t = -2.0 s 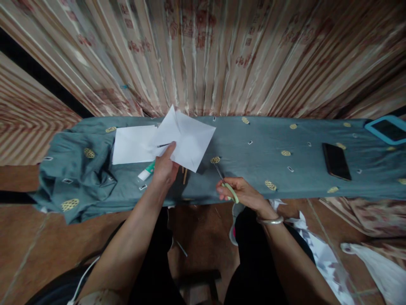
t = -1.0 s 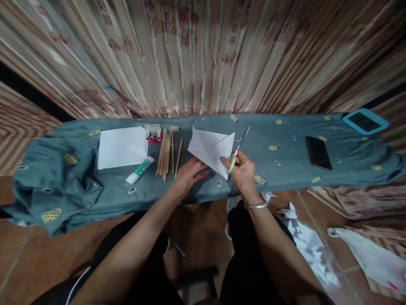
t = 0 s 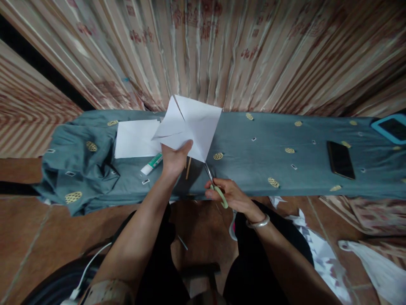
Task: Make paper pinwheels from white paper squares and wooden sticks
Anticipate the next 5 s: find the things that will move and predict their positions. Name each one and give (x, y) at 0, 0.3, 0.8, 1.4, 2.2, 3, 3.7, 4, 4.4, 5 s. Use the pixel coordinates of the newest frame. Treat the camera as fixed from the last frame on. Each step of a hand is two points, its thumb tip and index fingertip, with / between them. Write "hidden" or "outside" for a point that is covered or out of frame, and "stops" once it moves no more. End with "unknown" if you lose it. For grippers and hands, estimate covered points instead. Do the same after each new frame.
white paper square with diagonal cuts: (190, 129) (196, 133) (200, 135) (198, 136) (200, 136) (202, 139) (204, 140) (203, 140) (205, 142) (206, 146)
green-handled scissors: (214, 184) (216, 182) (217, 181) (214, 180) (215, 178) (215, 177) stops
left hand: (193, 139)/(180, 129) (201, 143)/(194, 140) (203, 147)/(196, 143) (202, 147)/(194, 140) (202, 149)/(194, 143) (203, 151)/(193, 138) (206, 153)/(196, 141) (205, 152)/(196, 141) (207, 154)/(199, 143) (207, 157)/(202, 147)
right hand: (204, 194)/(207, 193) (205, 188)/(206, 191) (206, 185)/(206, 189) (205, 188)/(206, 190) (205, 186)/(207, 189) (205, 186)/(207, 187) (205, 184)/(207, 186) (206, 184)/(208, 185) (206, 184)/(208, 185) (206, 183)/(210, 188)

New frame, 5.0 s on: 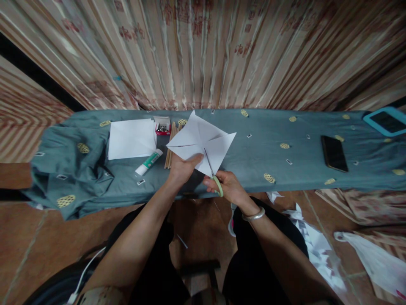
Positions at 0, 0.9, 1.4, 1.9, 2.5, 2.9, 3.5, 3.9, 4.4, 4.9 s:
white paper square with diagonal cuts: (201, 144) (201, 144) (200, 145) (192, 138) (217, 155) (219, 156) (214, 157) stops
green-handled scissors: (213, 174) (213, 174) (213, 174) (236, 176) (263, 151) (270, 152) stops
left hand: (202, 155)/(196, 145) (202, 156)/(197, 146) (202, 156)/(197, 150) (195, 150)/(187, 142) (217, 165)/(213, 160) (208, 164)/(212, 149) (214, 173)/(217, 163) (215, 175)/(216, 167) (215, 176)/(217, 164) (215, 175)/(218, 164)
right hand: (202, 181)/(206, 186) (201, 181)/(206, 186) (201, 181)/(205, 185) (227, 185)/(230, 177) (261, 158)/(272, 149) (268, 158)/(274, 152) (232, 152)/(227, 143) (213, 151)/(205, 144) (211, 147)/(206, 141) (222, 158)/(226, 144)

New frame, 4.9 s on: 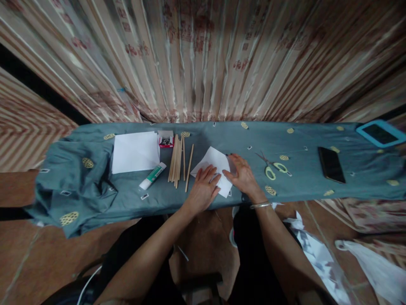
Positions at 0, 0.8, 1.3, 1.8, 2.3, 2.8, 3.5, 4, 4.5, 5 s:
green and white glue stick: (153, 176) (153, 176) (153, 176) (153, 176) (153, 176) (153, 176) (153, 176) (154, 175) (201, 183) (227, 168)
white glue stick cap: (145, 184) (145, 184) (145, 184) (145, 184) (145, 184) (145, 184) (145, 184) (144, 182) (189, 190) (198, 186)
left hand: (218, 188)/(221, 177) (219, 188)/(221, 177) (215, 182)/(219, 171) (215, 179)/(219, 172) (215, 180)/(219, 172) (216, 180)/(219, 174) (185, 168)/(185, 156) (150, 182)/(148, 177) (201, 192)/(202, 188) (208, 188)/(207, 181)
right hand: (224, 170)/(228, 156) (241, 163)/(241, 153) (227, 176)/(217, 173) (227, 179)/(217, 175) (232, 190)/(221, 188) (234, 197)/(228, 205) (222, 177)/(213, 177) (216, 176)/(206, 176) (201, 187)/(197, 181) (229, 166)/(226, 169)

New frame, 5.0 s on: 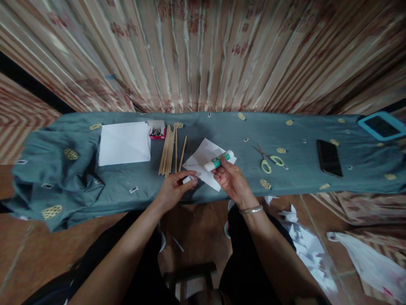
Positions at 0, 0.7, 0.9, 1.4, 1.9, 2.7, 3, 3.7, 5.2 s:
green and white glue stick: (219, 160) (212, 153) (207, 154) (198, 152) (204, 154) (227, 154) (227, 153) (228, 153) (221, 154)
white glue stick cap: (188, 180) (189, 163) (185, 159) (177, 154) (183, 158) (150, 156) (154, 159) (156, 156) (156, 156)
left hand: (198, 181)/(199, 174) (204, 161)/(203, 156) (202, 157)/(200, 153) (191, 151)/(190, 147) (198, 155)/(196, 149) (154, 158)/(158, 149) (156, 162)/(157, 148) (191, 170)/(195, 160) (213, 186)/(215, 174)
right hand: (221, 158)/(218, 162) (210, 155)/(211, 152) (204, 158)/(206, 152) (208, 152)/(204, 155) (212, 154)/(207, 158) (222, 156)/(225, 151) (222, 154)/(224, 151) (222, 153)/(225, 155) (213, 155)/(217, 158)

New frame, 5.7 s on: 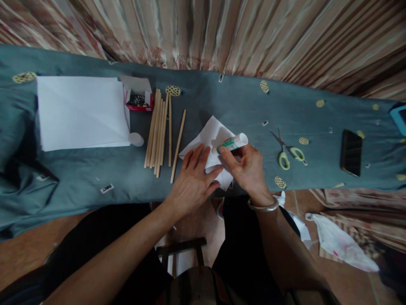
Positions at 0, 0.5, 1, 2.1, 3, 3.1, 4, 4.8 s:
green and white glue stick: (230, 145) (228, 147) (230, 148) (236, 147) (231, 146) (229, 151) (212, 147) (205, 157)
white glue stick cap: (137, 139) (137, 139) (137, 139) (137, 139) (137, 139) (137, 139) (132, 139) (164, 153)
left hand: (217, 183)/(222, 168) (217, 184)/(222, 168) (217, 184)/(222, 168) (217, 185)/(222, 168) (217, 184)/(222, 168) (217, 184)/(223, 168) (146, 147)/(140, 124) (163, 156)/(162, 143)
right hand: (220, 148)/(224, 150) (219, 150)/(223, 151) (221, 153)/(224, 156) (226, 149)/(230, 151) (221, 149)/(224, 152) (223, 150)/(224, 155) (219, 149)/(219, 147) (211, 164)/(213, 156)

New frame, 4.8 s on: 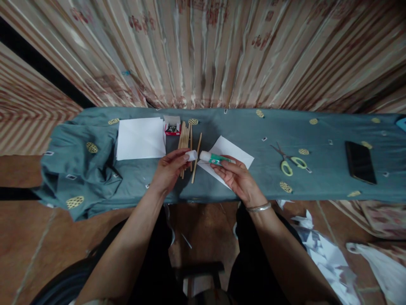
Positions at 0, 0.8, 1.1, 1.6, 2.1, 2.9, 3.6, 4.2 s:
green and white glue stick: (217, 159) (209, 165) (201, 172) (164, 160) stops
white glue stick cap: (191, 156) (194, 164) (187, 173) (156, 168) stops
left hand: (191, 156)/(189, 151) (196, 167)/(193, 158) (199, 179)/(195, 169) (161, 166)/(158, 163) (218, 185)/(224, 177) (222, 176)/(224, 175) (223, 174)/(227, 169) (222, 173)/(226, 171)
right hand: (221, 162)/(222, 158) (211, 168)/(210, 163) (204, 174)/(203, 169) (233, 164)/(230, 158) (244, 177)/(235, 169) (241, 175)/(233, 169) (231, 166)/(230, 168) (232, 166)/(227, 164)

